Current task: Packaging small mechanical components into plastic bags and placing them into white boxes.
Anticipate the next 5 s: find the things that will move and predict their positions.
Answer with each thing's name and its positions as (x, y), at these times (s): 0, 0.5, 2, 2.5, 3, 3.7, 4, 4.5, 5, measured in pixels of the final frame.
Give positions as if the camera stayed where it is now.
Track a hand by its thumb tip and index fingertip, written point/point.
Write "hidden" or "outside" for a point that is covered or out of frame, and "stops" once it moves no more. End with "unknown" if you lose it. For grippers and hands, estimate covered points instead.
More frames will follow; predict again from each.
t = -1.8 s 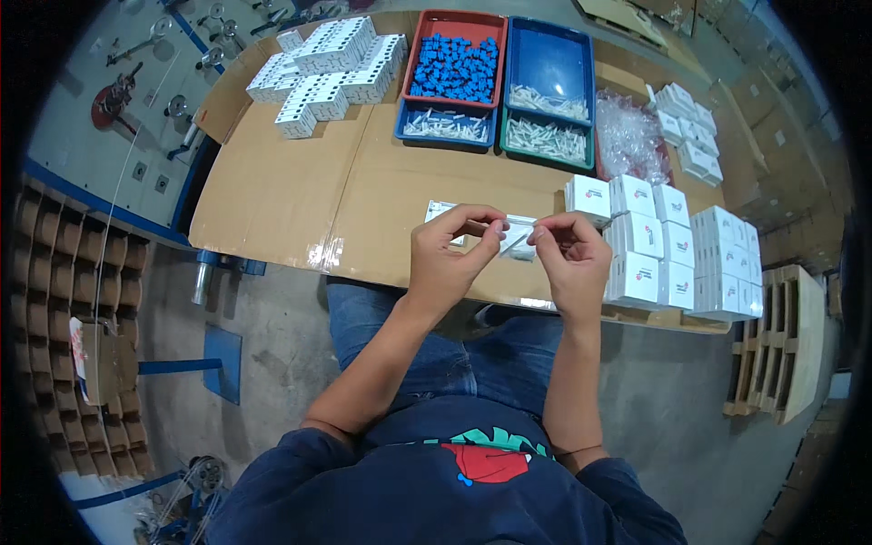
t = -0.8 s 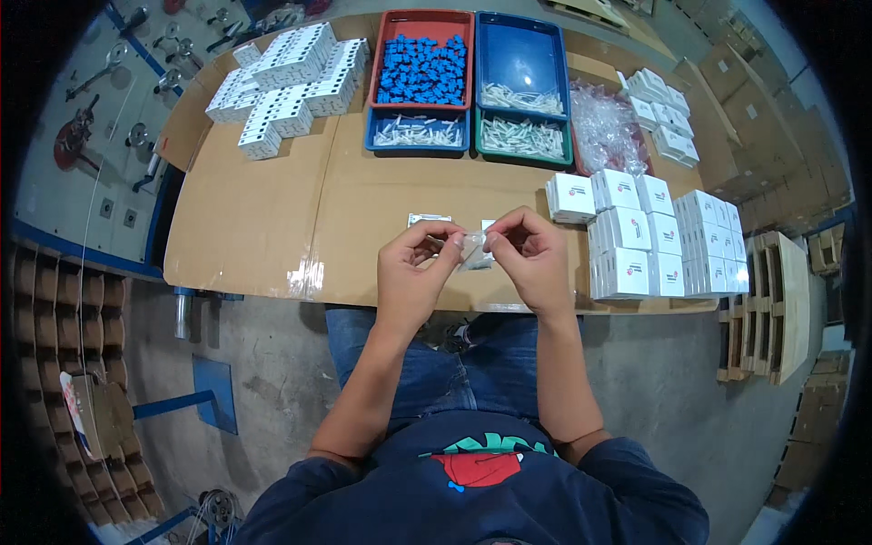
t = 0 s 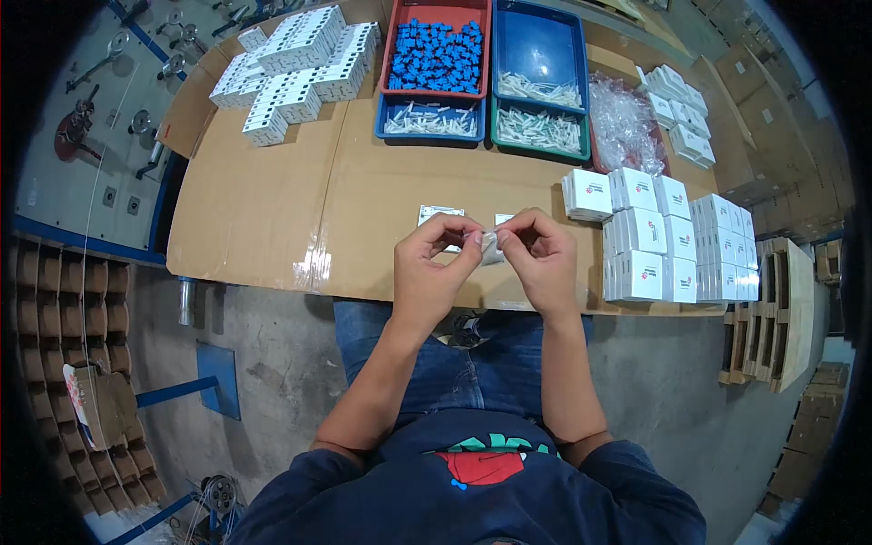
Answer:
small clear plastic bag with white parts: (489, 247) (486, 244) (496, 214) (494, 211) (490, 206) (480, 227) (490, 223) stops
left hand: (479, 238)/(478, 231) (481, 236)/(477, 229) (490, 225)/(498, 215) (484, 235)/(489, 230) (477, 236)/(476, 225) (471, 235)/(467, 229) (485, 238)/(479, 229) (485, 237)/(479, 218) (482, 236)/(473, 216)
right hand: (498, 232)/(500, 231) (489, 231)/(492, 231) (517, 200)/(510, 198) (506, 226)/(499, 221) (504, 222)/(498, 216) (486, 243)/(487, 229) (487, 236)/(489, 225) (501, 217)/(499, 211) (494, 221)/(500, 220)

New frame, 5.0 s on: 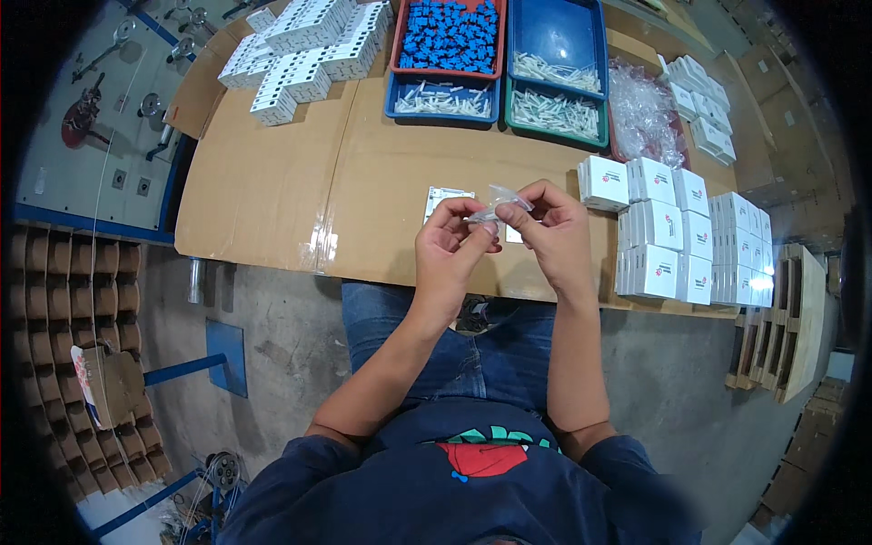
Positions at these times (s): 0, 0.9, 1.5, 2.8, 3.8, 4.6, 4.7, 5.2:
left hand: (491, 223)/(482, 202) (480, 211)/(484, 201) (488, 223)/(489, 209) (488, 226)/(482, 203) (477, 220)/(476, 204) (477, 223)/(476, 206) (473, 224)/(472, 207) (483, 227)/(485, 220)
right hand: (504, 208)/(510, 207) (524, 218)/(525, 212) (522, 212)/(526, 204) (506, 227)/(506, 205) (506, 225)/(503, 215) (504, 220)/(503, 201) (502, 225)/(499, 206) (510, 215)/(510, 195)

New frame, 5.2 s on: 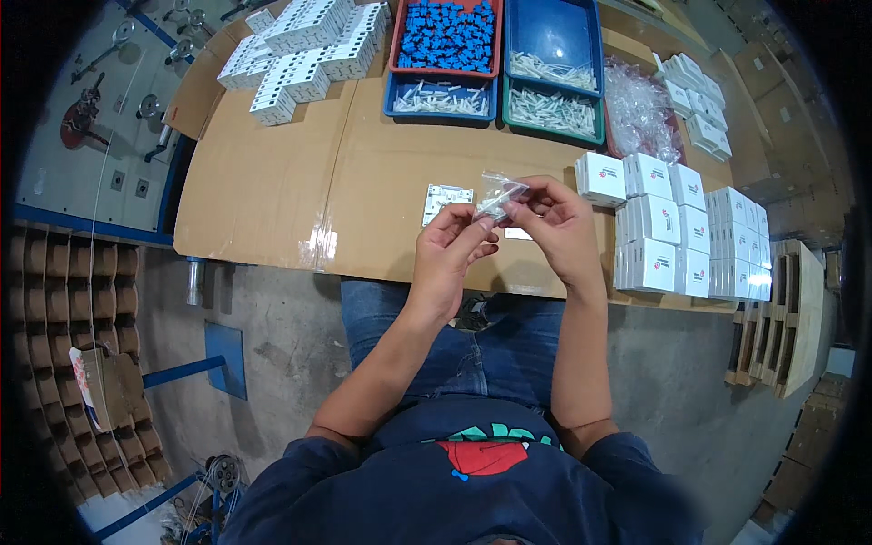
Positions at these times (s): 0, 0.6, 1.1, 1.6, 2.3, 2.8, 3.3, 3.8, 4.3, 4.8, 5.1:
small clear plastic bag with white parts: (497, 196) (490, 201) (486, 203) (482, 207) (488, 201) (495, 194) (491, 189) (480, 193) (475, 196) stops
left hand: (482, 221)/(483, 214) (476, 216)/(481, 211) (481, 220)/(486, 211) (481, 219)/(475, 210) (482, 218)/(478, 200) (477, 216)/(484, 206) (474, 215)/(478, 209) (472, 207)/(471, 199) (466, 205)/(466, 191) stops
right hand: (508, 209)/(508, 189) (504, 213)/(503, 195) (501, 213)/(498, 196) (493, 218)/(488, 196) (504, 202)/(499, 194) (506, 197)/(505, 190) (492, 216)/(496, 191) (485, 213)/(485, 189) (485, 213)/(485, 197) (488, 219)/(487, 194) (488, 218)/(490, 206)

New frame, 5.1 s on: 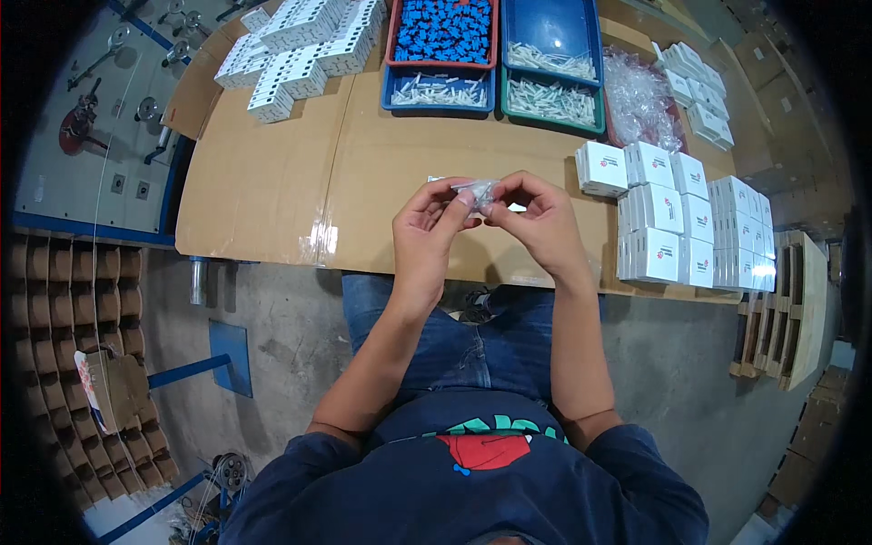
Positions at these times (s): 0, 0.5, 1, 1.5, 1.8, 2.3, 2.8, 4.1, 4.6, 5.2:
left hand: (464, 196)/(466, 181) (465, 196)/(470, 184) (491, 221)/(480, 179) (488, 219)/(470, 169) (482, 215)/(463, 172) (477, 208)/(461, 181) (480, 211)/(467, 190) (472, 208)/(472, 190) (465, 209)/(467, 192) (491, 219)/(483, 193)
right hand: (487, 210)/(489, 199) (498, 205)/(493, 206) (501, 201)/(500, 199) (500, 202)/(491, 186) (503, 195)/(494, 185) (493, 192)/(485, 178) (492, 200)/(494, 178) (496, 196)/(485, 185) (488, 205)/(485, 196) (501, 189)/(499, 192)

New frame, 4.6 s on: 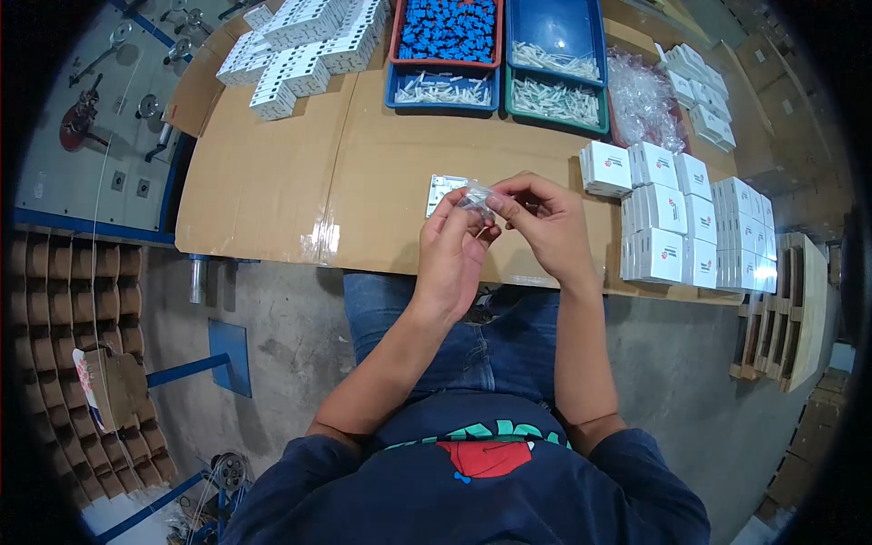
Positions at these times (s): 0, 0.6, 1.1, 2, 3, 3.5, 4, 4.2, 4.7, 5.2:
small clear plastic bag with white parts: (477, 200) (489, 199) (503, 187) (490, 194) (473, 197) (484, 192) (488, 189) (490, 193) (478, 199) (462, 220)
left hand: (471, 205)/(472, 188) (497, 215)/(488, 189) (490, 208)/(488, 189) (472, 199)/(465, 179) (479, 210)/(473, 184) (488, 211)/(484, 186) (486, 214)/(478, 189) (489, 218)/(482, 196) (460, 227)/(471, 212) (464, 244)/(462, 211)
right hand: (494, 201)/(491, 192) (508, 185)/(505, 188) (526, 170)/(520, 170) (509, 194)/(508, 187) (498, 192)/(493, 185) (510, 183)/(503, 179) (515, 179)/(513, 175) (519, 178)/(514, 174) (509, 185)/(503, 180) (488, 216)/(485, 206)

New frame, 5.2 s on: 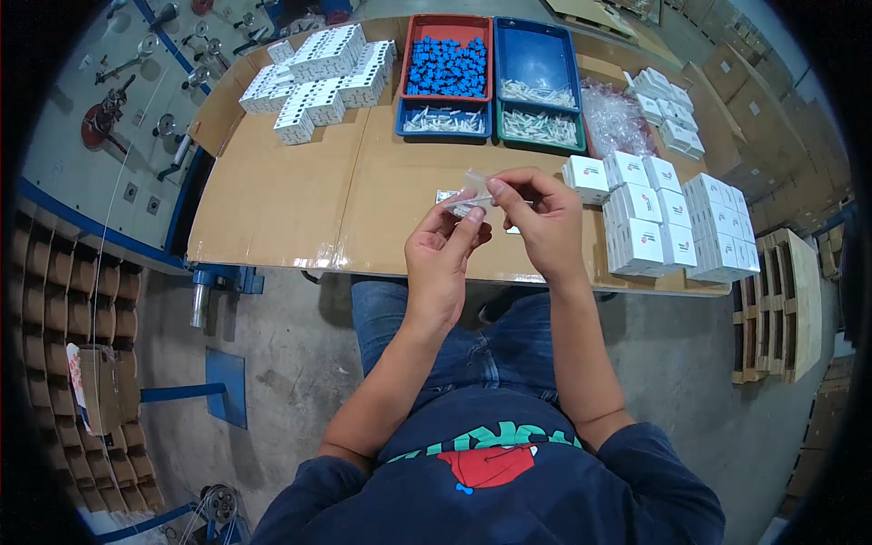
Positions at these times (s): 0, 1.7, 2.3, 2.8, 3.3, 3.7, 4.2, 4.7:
small clear plastic bag with white parts: (473, 195) (465, 203) (462, 209) (455, 213) (446, 208) (445, 217) (450, 218) (453, 219)
left hand: (475, 213)/(471, 192) (456, 200)/(456, 191) (457, 214)/(455, 204) (452, 218)/(454, 206) (441, 209)/(447, 198) (434, 217)/(439, 208) (440, 221)/(441, 215) (441, 225)/(441, 219)
right hand: (493, 188)/(490, 184) (478, 202)/(473, 200) (475, 210)/(474, 207) (473, 214)/(473, 211) (466, 217)/(468, 213) (459, 223)/(460, 220) (465, 224)/(464, 220) (466, 224)/(466, 220)

